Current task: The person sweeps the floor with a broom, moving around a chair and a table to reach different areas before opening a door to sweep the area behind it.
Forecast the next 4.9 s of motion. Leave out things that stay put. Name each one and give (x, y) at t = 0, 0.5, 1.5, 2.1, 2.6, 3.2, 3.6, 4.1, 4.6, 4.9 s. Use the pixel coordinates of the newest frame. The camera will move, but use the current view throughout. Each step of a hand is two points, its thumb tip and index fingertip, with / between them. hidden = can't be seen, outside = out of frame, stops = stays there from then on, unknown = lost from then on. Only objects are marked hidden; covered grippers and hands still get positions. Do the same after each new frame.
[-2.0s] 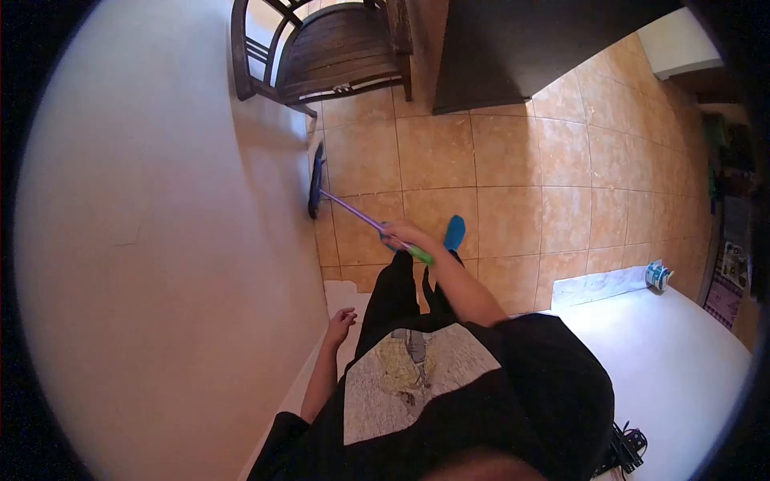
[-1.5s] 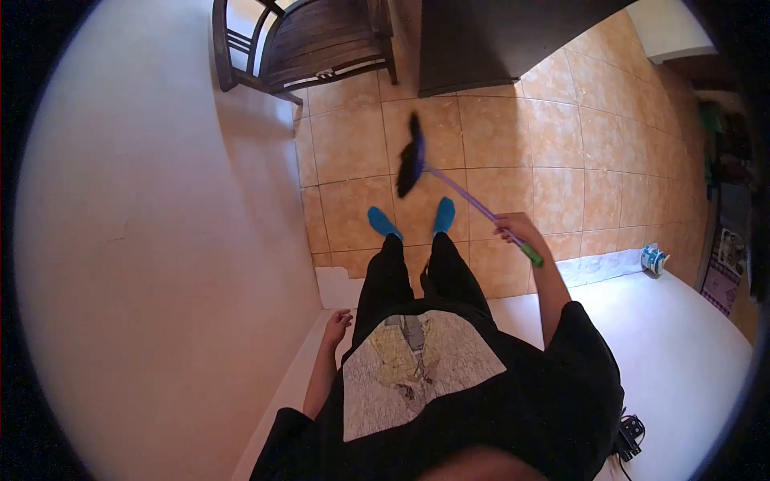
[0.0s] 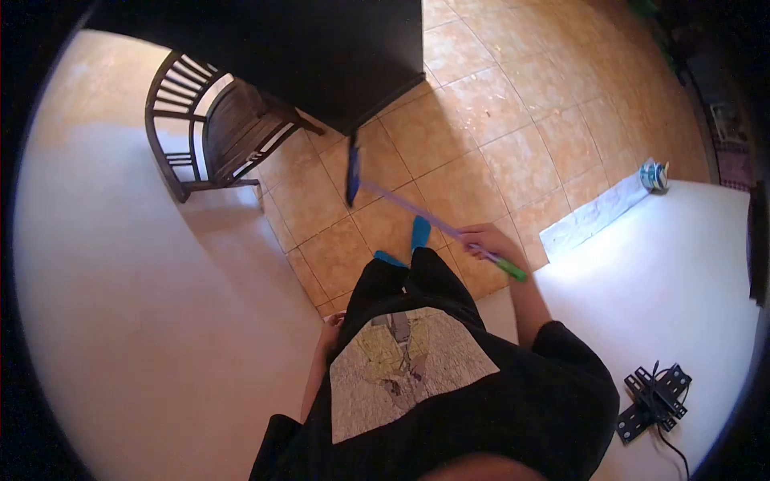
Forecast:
broom with purple handle and green grip: (419, 212) (493, 190) (462, 299) (519, 162) (539, 247) (584, 106) (613, 174) (580, 89) (582, 169) (546, 83)
left hand: (342, 317)/(343, 314) (340, 286)/(339, 282) (373, 126)/(374, 127) (354, 114)/(355, 116) (413, 96)/(412, 99) (415, 110)/(410, 112) (445, 110)/(440, 112) (424, 113)/(417, 115) (445, 78)/(442, 81) (434, 61)/(431, 64)
right hand: (464, 238)/(458, 236) (504, 213)/(504, 217) (436, 291)/(434, 295) (492, 208)/(492, 200) (512, 243)/(511, 246) (582, 145)/(577, 139) (593, 161)/(591, 166) (572, 98)/(570, 100) (576, 180)/(571, 182) (544, 94)/(544, 99)

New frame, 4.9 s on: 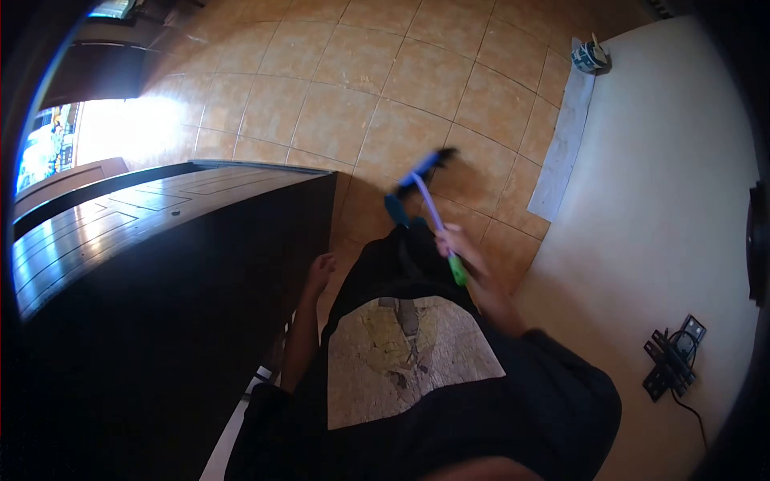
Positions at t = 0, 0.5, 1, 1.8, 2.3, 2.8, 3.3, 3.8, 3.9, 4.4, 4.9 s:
broom with purple handle and green grip: (432, 209) (385, 119) (561, 85) (497, 27) (546, 43) (419, 1) outside outside outside outside outside
left hand: (335, 261)/(335, 256) (330, 275)/(329, 273) (374, 157)/(375, 156) (371, 175)/(370, 177) (345, 116)/(347, 120) (355, 97)/(355, 102) (388, 52)/(389, 57) (420, 58)/(417, 67) (421, 55)/(419, 62) (399, 42)/(397, 49) (381, 63)/(382, 70)
right hand: (437, 231)/(439, 237) (445, 175)/(437, 165) (556, 90)/(558, 99) (546, 65)/(536, 63) (530, 53)/(534, 56) (450, 23)/(444, 24) (558, 1)/(558, 1) outside outside outside outside

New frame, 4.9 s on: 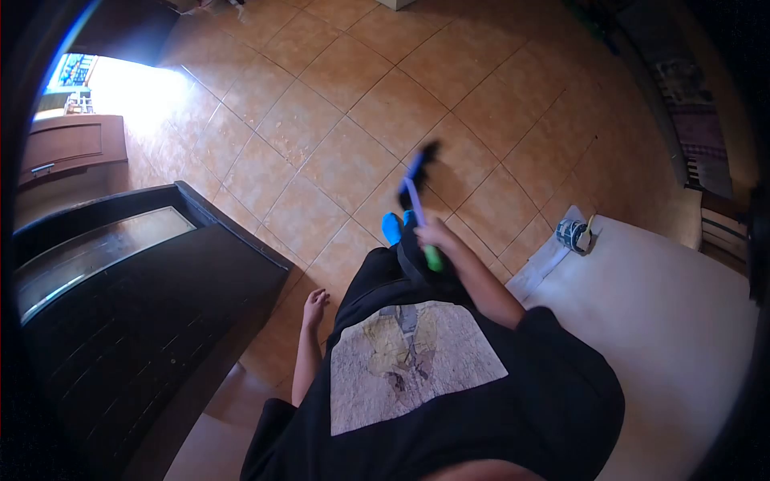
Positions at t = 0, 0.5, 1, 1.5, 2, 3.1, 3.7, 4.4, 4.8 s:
broom with purple handle and green grip: (419, 209) (417, 146) (574, 167) (495, 57) (498, 59) (403, 43) (521, 61) outside outside
left hand: (324, 292)/(325, 290) (336, 272)/(337, 274) (387, 180)/(383, 187) (377, 223)/(376, 225) (350, 196)/(351, 198) (321, 213)/(323, 215) (319, 158)/(323, 161) (342, 126)/(346, 130) (346, 101)/(349, 107)
right hand: (415, 229)/(416, 227) (475, 201)/(465, 189) (569, 183)/(569, 181) (489, 77)/(489, 80) (531, 113)/(528, 97) (460, 83)/(453, 78) (500, 67)/(502, 71) outside outside

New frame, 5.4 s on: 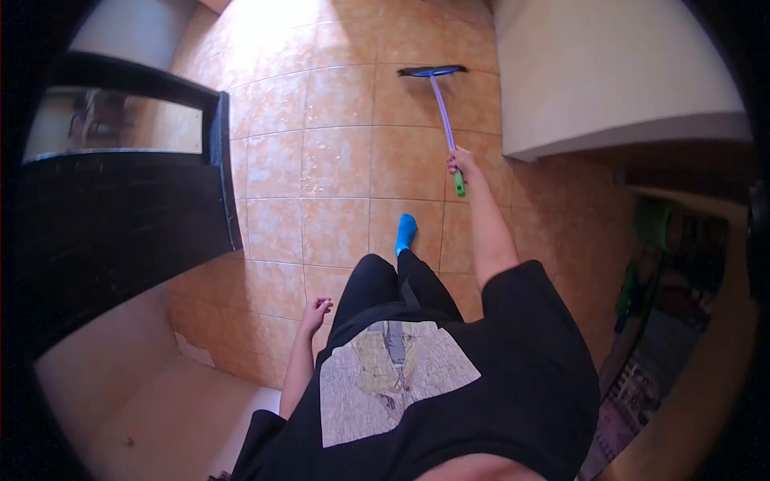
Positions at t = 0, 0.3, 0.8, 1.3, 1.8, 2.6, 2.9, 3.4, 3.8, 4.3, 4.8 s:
broom with purple handle and green grip: (446, 121) (375, 214) (327, 343) (330, 176) (354, 282) (410, 87) (345, 152) (284, 280) (243, 162) (245, 135) (215, 184)
left hand: (327, 301)/(329, 300) (340, 329)/(344, 328) (380, 393)/(383, 391) (408, 376)/(411, 375) (383, 316)/(385, 313) (385, 311)/(389, 310) (375, 306)/(378, 304) (323, 317)/(328, 315) (341, 320)/(346, 321) (268, 263)/(272, 261) (264, 257)/(269, 257)
right hand: (449, 149)/(450, 149) (434, 238)/(425, 234) (335, 334)/(328, 331) (358, 176)/(358, 175) (389, 252)/(388, 254) (439, 110)/(436, 107) (411, 135)/(409, 139) (293, 270)/(296, 273) (265, 155)/(269, 158) (270, 116)/(278, 113) (226, 170)/(227, 172)

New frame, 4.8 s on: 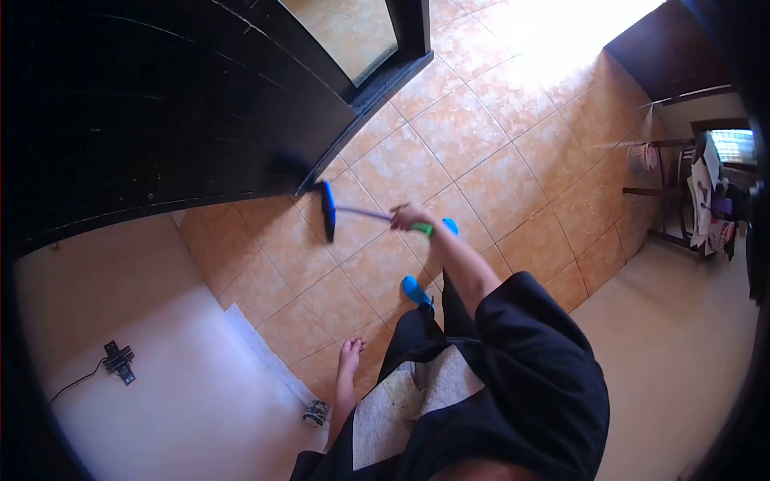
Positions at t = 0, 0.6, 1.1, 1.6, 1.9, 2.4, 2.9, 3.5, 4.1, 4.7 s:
broom with purple handle and green grip: (367, 214) (512, 167) (468, 95) (556, 212) (504, 154) (527, 170) (496, 82) (592, 225) (434, 284) (558, 277)
left hand: (359, 342)/(361, 340) (368, 312)/(371, 311) (379, 313)/(380, 311) (385, 300)/(386, 298) (391, 282)/(392, 281) (372, 311)/(373, 310) (387, 285)/(388, 284) (386, 293)/(386, 292) (374, 316)/(375, 315) (369, 336)/(370, 334)
right hand: (392, 220)/(388, 216) (540, 205)/(535, 202) (482, 112)/(481, 117) (567, 260)/(563, 255) (535, 202)/(528, 197) (542, 211)/(537, 210) (504, 105)/(503, 107) (589, 257)/(587, 256) (458, 327)/(455, 315) (554, 306)/(556, 307)

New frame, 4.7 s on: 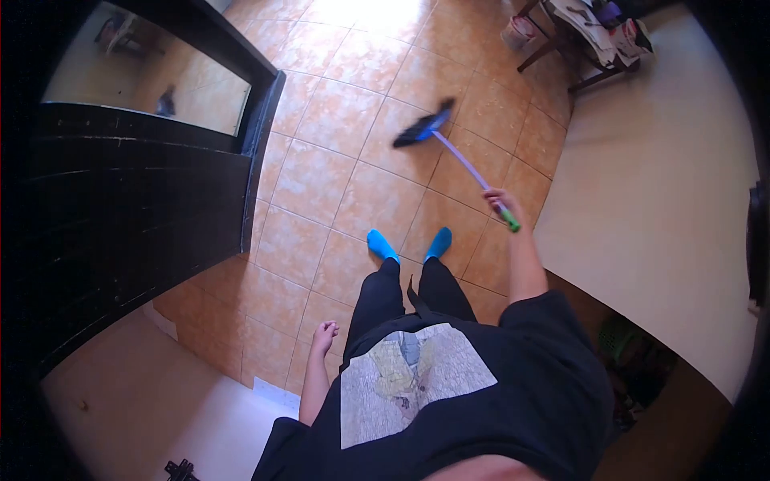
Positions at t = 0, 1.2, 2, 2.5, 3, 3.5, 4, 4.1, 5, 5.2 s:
broom with purple handle and green grip: (464, 164) (562, 227) (406, 268) (555, 241) (567, 297) (529, 305) (589, 183) (581, 177) (584, 158) (598, 138)
left hand: (333, 323)/(335, 322) (398, 297)/(395, 296) (421, 296)/(417, 295) (384, 349)/(381, 348) (411, 262)/(409, 261) (431, 193)/(428, 194) (415, 158)/(410, 160) (415, 144)/(411, 147) (409, 120)/(403, 124) (414, 97)/(409, 102)
right hand: (482, 192)/(485, 192) (565, 257)/(563, 249) (417, 279)/(415, 282) (573, 267)/(569, 262) (562, 349)/(562, 340) (530, 310)/(527, 314) (588, 190)/(584, 192) (575, 189)/(573, 191) (587, 170)/(585, 172) (596, 151)/(595, 152)

